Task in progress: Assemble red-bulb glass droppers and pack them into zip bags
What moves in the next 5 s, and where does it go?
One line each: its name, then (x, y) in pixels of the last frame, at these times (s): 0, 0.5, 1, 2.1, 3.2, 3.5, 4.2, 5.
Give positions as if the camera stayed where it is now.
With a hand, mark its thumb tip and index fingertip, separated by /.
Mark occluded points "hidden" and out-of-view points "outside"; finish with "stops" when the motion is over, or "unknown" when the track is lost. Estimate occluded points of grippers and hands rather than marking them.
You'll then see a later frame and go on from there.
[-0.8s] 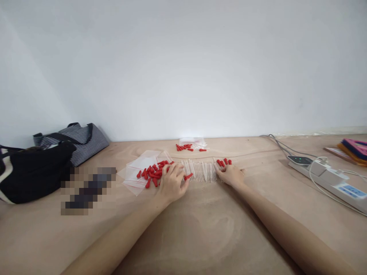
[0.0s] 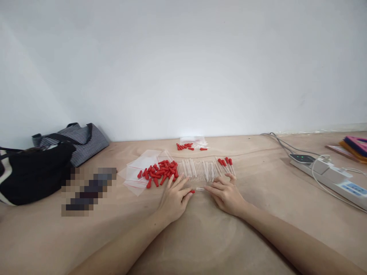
glass dropper tube: (204, 189) (202, 190) (200, 191) (200, 192) (199, 194) (199, 196) (199, 194) (199, 193)
right hand: (212, 191)/(205, 190) (209, 194)/(202, 191) (208, 193)/(198, 189) (205, 193)/(198, 190) (201, 195)/(197, 196) (200, 194)/(199, 201) (202, 192)/(201, 195) (200, 193)/(200, 194)

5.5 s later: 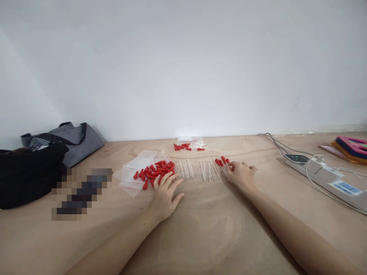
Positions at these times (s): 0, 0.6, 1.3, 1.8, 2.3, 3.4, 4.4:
red rubber bulb: hidden hidden hidden hidden (186, 195) (186, 188) (185, 192)
glass dropper tube: hidden hidden (205, 171) (199, 192) (201, 194) (198, 189) (197, 192)
left hand: (180, 192)/(183, 182) (180, 191)/(181, 184) (169, 173)/(174, 172) (172, 171)/(169, 174) (182, 197)/(186, 195) (184, 189)/(189, 187) (186, 192)/(189, 194)
right hand: (227, 165)/(227, 167) (217, 162)/(219, 168) (211, 172)/(211, 173) (207, 191)/(208, 193) (204, 192)/(206, 193) (206, 191)/(198, 191) (202, 193)/(193, 191)

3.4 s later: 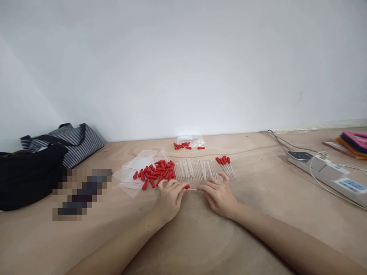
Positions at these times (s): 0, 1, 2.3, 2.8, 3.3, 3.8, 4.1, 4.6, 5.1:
red rubber bulb: (186, 187) (185, 192) (184, 191) (186, 195) (184, 194) (215, 160) stops
glass dropper tube: (198, 189) (197, 192) (198, 191) (198, 194) (198, 192) (222, 168) (222, 170) hidden hidden
left hand: (185, 189)/(190, 187) (186, 191)/(189, 194) (190, 194)/(188, 186) (190, 194)/(192, 195) (188, 193)/(190, 194) (181, 191)/(181, 175) (181, 190)/(182, 183) (171, 167)/(170, 167) (174, 165)/(174, 166)
right hand: (206, 191)/(198, 190) (203, 193)/(193, 191) (197, 190)/(197, 198) (198, 194)/(197, 197) (199, 193)/(196, 193) (222, 167)/(221, 166) (223, 168)/(221, 169) (217, 169)/(218, 173) (217, 168)/(216, 172)

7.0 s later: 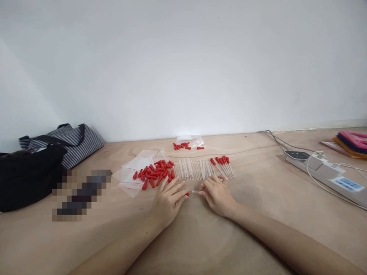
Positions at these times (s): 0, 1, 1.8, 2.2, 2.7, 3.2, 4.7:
red rubber bulb: (187, 194) (186, 197) (187, 194) (187, 193) (187, 195) (205, 163) (211, 162)
glass dropper tube: (201, 192) (198, 197) (197, 193) (198, 193) (197, 193) (214, 170) hidden
left hand: (186, 195)/(190, 192) (186, 195)/(191, 196) (189, 192)/(191, 193) (188, 193)/(191, 192) (188, 193)/(190, 195) (180, 190)/(181, 180) (175, 173)/(170, 175)
right hand: (202, 190)/(202, 193) (199, 197)/(193, 198) (196, 193)/(196, 194) (200, 191)/(200, 193) (199, 190)/(199, 195) (217, 172)/(214, 174) (213, 163)/(215, 166)

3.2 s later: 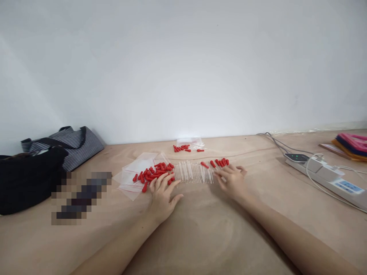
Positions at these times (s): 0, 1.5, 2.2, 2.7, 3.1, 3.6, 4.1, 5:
glass dropper tube: hidden hidden (205, 192) (206, 192) (207, 188) (206, 187) (203, 192) (198, 197)
left hand: (181, 193)/(181, 183) (175, 176)/(170, 177) (178, 193)/(182, 192) (190, 200)/(187, 199) (185, 202)/(193, 193) (178, 198)/(192, 197) (186, 197)/(190, 198) (187, 193)/(190, 196)
right hand: (217, 174)/(214, 176) (214, 165)/(215, 168) (210, 193)/(213, 193) (206, 191)/(210, 192) (208, 186)/(210, 190) (209, 186)/(208, 188) (205, 192)/(203, 194) (199, 198)/(196, 200)

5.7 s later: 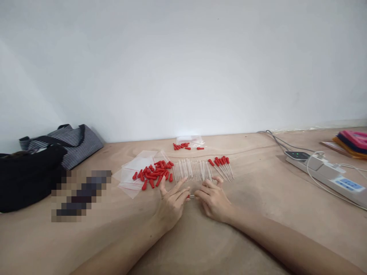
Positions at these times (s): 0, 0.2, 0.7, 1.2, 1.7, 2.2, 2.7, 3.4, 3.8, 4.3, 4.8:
red rubber bulb: (188, 197) (188, 197) (185, 193) (187, 195) (186, 195) (207, 158) (211, 162) stops
glass dropper tube: (197, 197) (197, 197) (198, 193) (198, 194) (198, 193) (215, 168) (218, 171) hidden hidden (217, 171) (217, 171)
red rubber bulb: hidden hidden hidden hidden hidden hidden hidden hidden hidden (179, 184) (187, 198)
glass dropper tube: hidden hidden hidden hidden hidden hidden hidden hidden (206, 172) (201, 191) (199, 193)
left hand: (188, 195)/(193, 198) (188, 195)/(192, 198) (188, 193)/(188, 192) (189, 194)/(192, 197) (188, 194)/(192, 197) (181, 188)/(181, 177) (179, 188)/(181, 180) (164, 177)/(163, 174) (174, 179)/(170, 179) (176, 184)/(177, 186) (189, 201)/(191, 196)
right hand: (202, 196)/(196, 198) (200, 196)/(195, 199) (198, 192)/(198, 194) (200, 193)/(199, 196) (199, 190)/(199, 197) (216, 170)/(215, 172) (218, 168)/(220, 168) (209, 168)/(212, 170) (210, 167)/(211, 169) (203, 191)/(206, 193) (200, 194)/(198, 194)

